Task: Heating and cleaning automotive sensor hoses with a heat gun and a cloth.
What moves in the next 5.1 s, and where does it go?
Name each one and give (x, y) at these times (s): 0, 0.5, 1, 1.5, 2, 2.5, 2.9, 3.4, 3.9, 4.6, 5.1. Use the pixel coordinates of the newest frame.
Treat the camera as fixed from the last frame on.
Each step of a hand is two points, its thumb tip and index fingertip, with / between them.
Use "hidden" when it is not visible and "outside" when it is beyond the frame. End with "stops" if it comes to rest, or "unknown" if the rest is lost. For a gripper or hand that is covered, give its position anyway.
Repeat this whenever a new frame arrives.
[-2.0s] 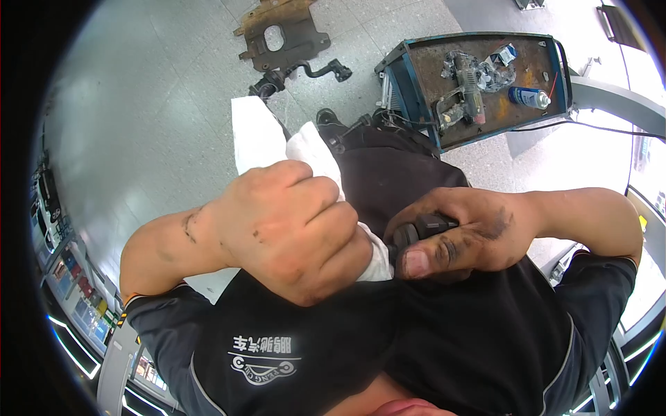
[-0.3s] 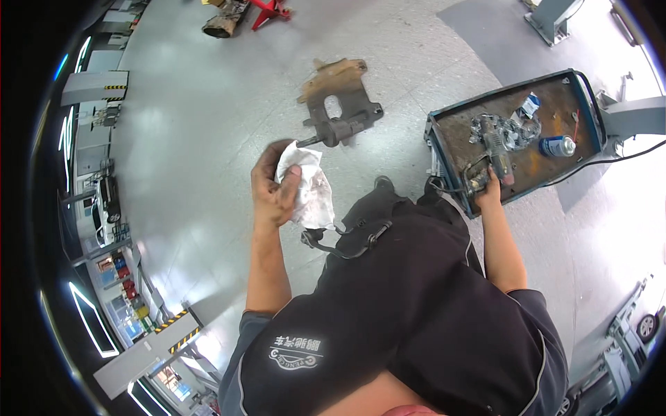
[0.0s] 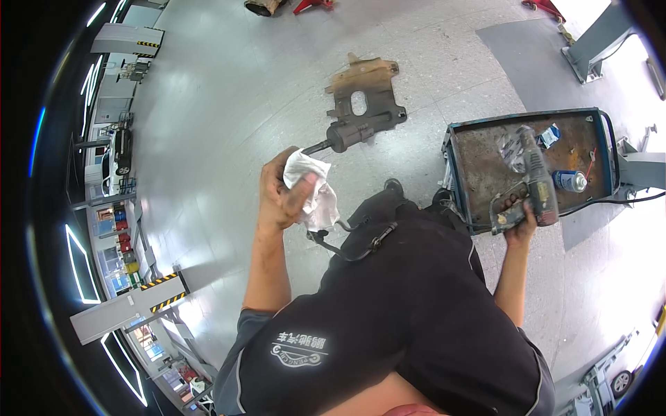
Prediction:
gray heat gun: (537, 183) (550, 202) (538, 237) (481, 250) (443, 254) (425, 251) (423, 246) (436, 249) (432, 247) (441, 261) (447, 267)
black hose assembly with valve: (310, 150) (302, 168) (318, 141) (337, 119) (356, 142) (356, 151) (346, 132) (356, 120) (348, 131) (337, 150) (331, 155)
white cloth: (314, 190) (318, 223) (322, 195) (310, 124) (329, 135) (329, 143) (318, 136) (333, 142) (323, 145) (308, 135) (304, 133)
left hand: (311, 179)/(311, 169) (306, 199)/(300, 171) (322, 174)/(323, 157) (320, 130)/(312, 115) (328, 140)/(322, 125) (326, 143)/(325, 131) (327, 141)/(319, 128) (334, 144)/(335, 117) (325, 149)/(322, 130) (313, 144)/(293, 129) (309, 149)/(287, 133)
right hand: (525, 199)/(520, 194) (533, 220)/(539, 213) (517, 255)/(519, 247) (451, 266)/(455, 256) (406, 290)/(436, 273) (397, 284)/(425, 271) (391, 286)/(422, 269) (413, 181)/(439, 160) (409, 281)/(430, 270) (416, 295)/(445, 280) (426, 299)/(459, 287)

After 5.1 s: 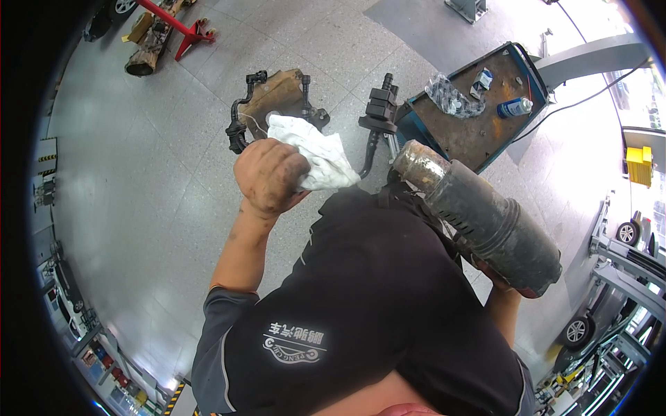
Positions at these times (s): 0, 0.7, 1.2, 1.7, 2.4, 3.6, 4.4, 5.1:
gray heat gun: (483, 220) (490, 221) (486, 222) (470, 209) (507, 240) (509, 309) (510, 293) (508, 282)
black hose assembly with valve: (367, 166) (363, 171) (357, 166) (345, 117) (423, 138) (498, 225) (482, 260) (458, 225)
white cloth: (317, 155) (319, 164) (312, 161) (331, 162) (382, 186) (478, 227) (447, 263) (431, 284)
left hand: (327, 172)/(299, 162) (333, 177)/(296, 163) (331, 182)/(294, 156) (322, 153)/(321, 123) (410, 185)/(409, 157) (479, 233)/(482, 201) (456, 274)/(451, 229) (433, 249)/(446, 245)
right hand: (478, 257)/(499, 230) (515, 272)/(522, 230) (522, 264)/(523, 239) (456, 251)/(458, 236) (478, 276)/(495, 253) (487, 337)/(490, 316) (497, 328)/(511, 297) (501, 320)/(493, 295)

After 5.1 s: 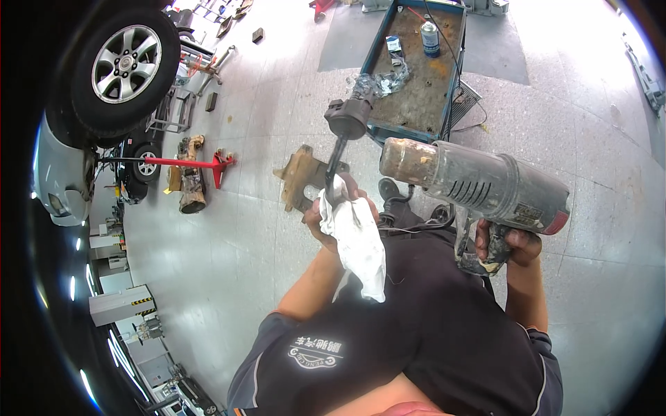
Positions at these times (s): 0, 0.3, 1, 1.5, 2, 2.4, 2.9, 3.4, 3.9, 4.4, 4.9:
gray heat gun: (489, 189) (491, 190) (500, 211) (496, 215) (500, 216) (497, 219) (505, 189) (501, 184) (494, 177) (485, 184) (483, 185)
black hose assembly with valve: (331, 174) (353, 179) (356, 179) (365, 183) (373, 180) (370, 183) (371, 181) (357, 191) (313, 185) (284, 177) (274, 179)
white cloth: (355, 235) (326, 212) (314, 202) (326, 204) (334, 200) (331, 201) (321, 202) (324, 228) (334, 241) stops
left hand: (309, 202)/(349, 195) (308, 213)/(305, 178) (321, 206)/(300, 194) (330, 208)/(307, 198) (337, 206)/(311, 200) (336, 209)/(309, 199) (329, 213)/(304, 194) (304, 220)/(284, 179) (276, 206)/(320, 189) (284, 205)/(332, 195) (285, 216)/(336, 198)
right hand: (513, 241)/(484, 217) (518, 244)/(487, 218) (504, 268)/(521, 224) (510, 266)/(533, 219) (526, 264)/(539, 221) (539, 258)/(538, 219) (523, 236)/(508, 209) (538, 229)/(506, 216) (530, 223)/(497, 217) (525, 233)/(493, 228) (527, 235)/(493, 229)

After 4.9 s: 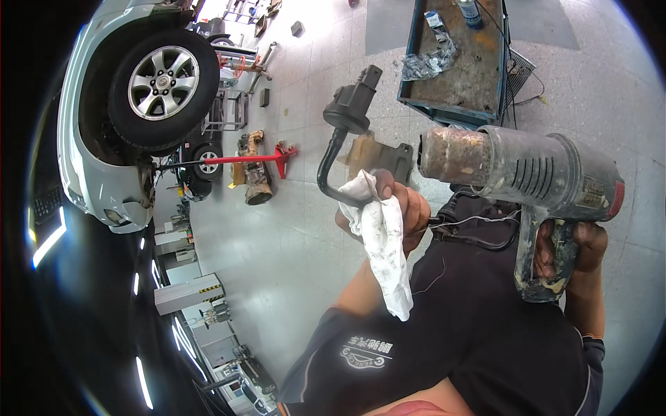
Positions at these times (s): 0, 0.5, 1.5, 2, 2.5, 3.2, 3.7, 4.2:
gray heat gun: (536, 175) (534, 178) (546, 165) (546, 173) (540, 186) (536, 185) (538, 178) (547, 165)
black hose assembly with valve: (323, 181) (333, 187) (409, 176) (398, 153) (393, 151) (393, 158) (393, 159) (399, 174)
white cloth: (382, 237) (386, 238) (340, 208) (361, 187) (362, 182) (362, 188) (346, 193) (330, 212)
left hand: (337, 214)/(385, 195) (350, 210)/(384, 198) (357, 216)/(323, 184) (366, 194)/(334, 171) (368, 190)/(336, 171) (369, 196)/(336, 176) (362, 198)/(328, 176) (352, 219)/(310, 188)
right hand: (580, 234)/(546, 225) (578, 237)/(545, 225) (589, 224)/(554, 221) (570, 244)/(558, 212) (548, 249)/(549, 227) (543, 248)/(544, 217) (555, 241)/(548, 203) (587, 232)/(555, 208)

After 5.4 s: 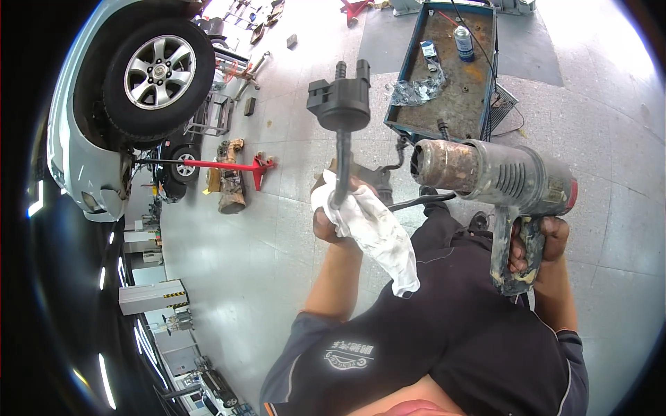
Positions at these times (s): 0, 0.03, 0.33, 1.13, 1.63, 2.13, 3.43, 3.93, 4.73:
black hose assembly with valve: (341, 187) (335, 187) (315, 176) (384, 188) (371, 170) (392, 173) (378, 210) (346, 200) (321, 209)
white cloth: (371, 227) (371, 228) (369, 227) (336, 210) (314, 208) (330, 206) (313, 221) (368, 226) (377, 238)
left hand: (305, 224)/(349, 184) (303, 222)/(352, 183) (311, 203)/(359, 177) (324, 221)/(301, 178) (332, 209)/(298, 188) (345, 211)/(315, 184) (325, 232)/(301, 196) (317, 225)/(341, 191) (320, 240)/(363, 199)
right hand: (550, 225)/(515, 231) (549, 224)/(515, 231) (547, 221)/(513, 229) (557, 223)/(520, 226) (554, 234)/(522, 224) (557, 229)/(529, 215) (563, 230)/(526, 226) (551, 227)/(514, 232) (545, 229)/(511, 235)

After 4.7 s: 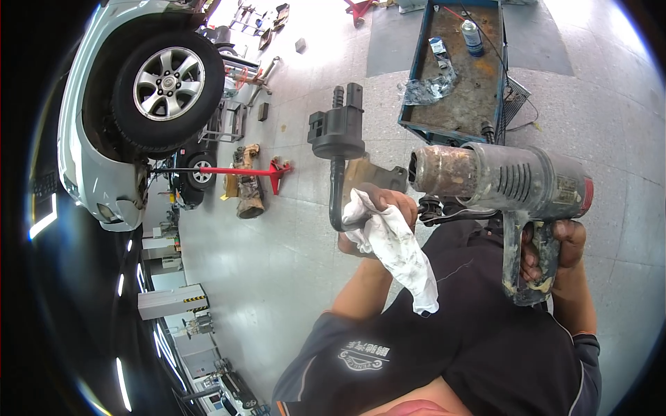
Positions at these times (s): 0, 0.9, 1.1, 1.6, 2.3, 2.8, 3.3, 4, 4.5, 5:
gray heat gun: (515, 183) (556, 177) (555, 173) (548, 179) (557, 175) (555, 174) (552, 182) stops
black hose assembly with valve: (336, 216) (404, 171) (402, 162) (400, 161) (403, 164) (402, 177) (411, 182) (425, 176) (425, 182) (424, 171)
white cloth: (393, 243) (342, 209) (353, 200) (363, 192) (348, 194) (336, 210) (342, 215) (358, 210) (359, 216) (370, 205)
left hand: (337, 247)/(379, 205) (356, 208)/(324, 189) (367, 205)/(331, 183) (374, 194)/(341, 182) (366, 202)/(332, 175) (351, 216)/(317, 188) (360, 222)/(322, 187) (376, 219)/(341, 185) (374, 224)/(341, 191) (386, 213)/(353, 188)
right hand: (561, 228)/(527, 235) (594, 229)/(560, 224) (587, 235)/(560, 218) (572, 243)/(557, 211) (585, 233)/(565, 208) (585, 239)/(563, 210) (580, 244)/(560, 212) (576, 250)/(558, 217) (580, 247)/(560, 217) (569, 248)/(561, 215)

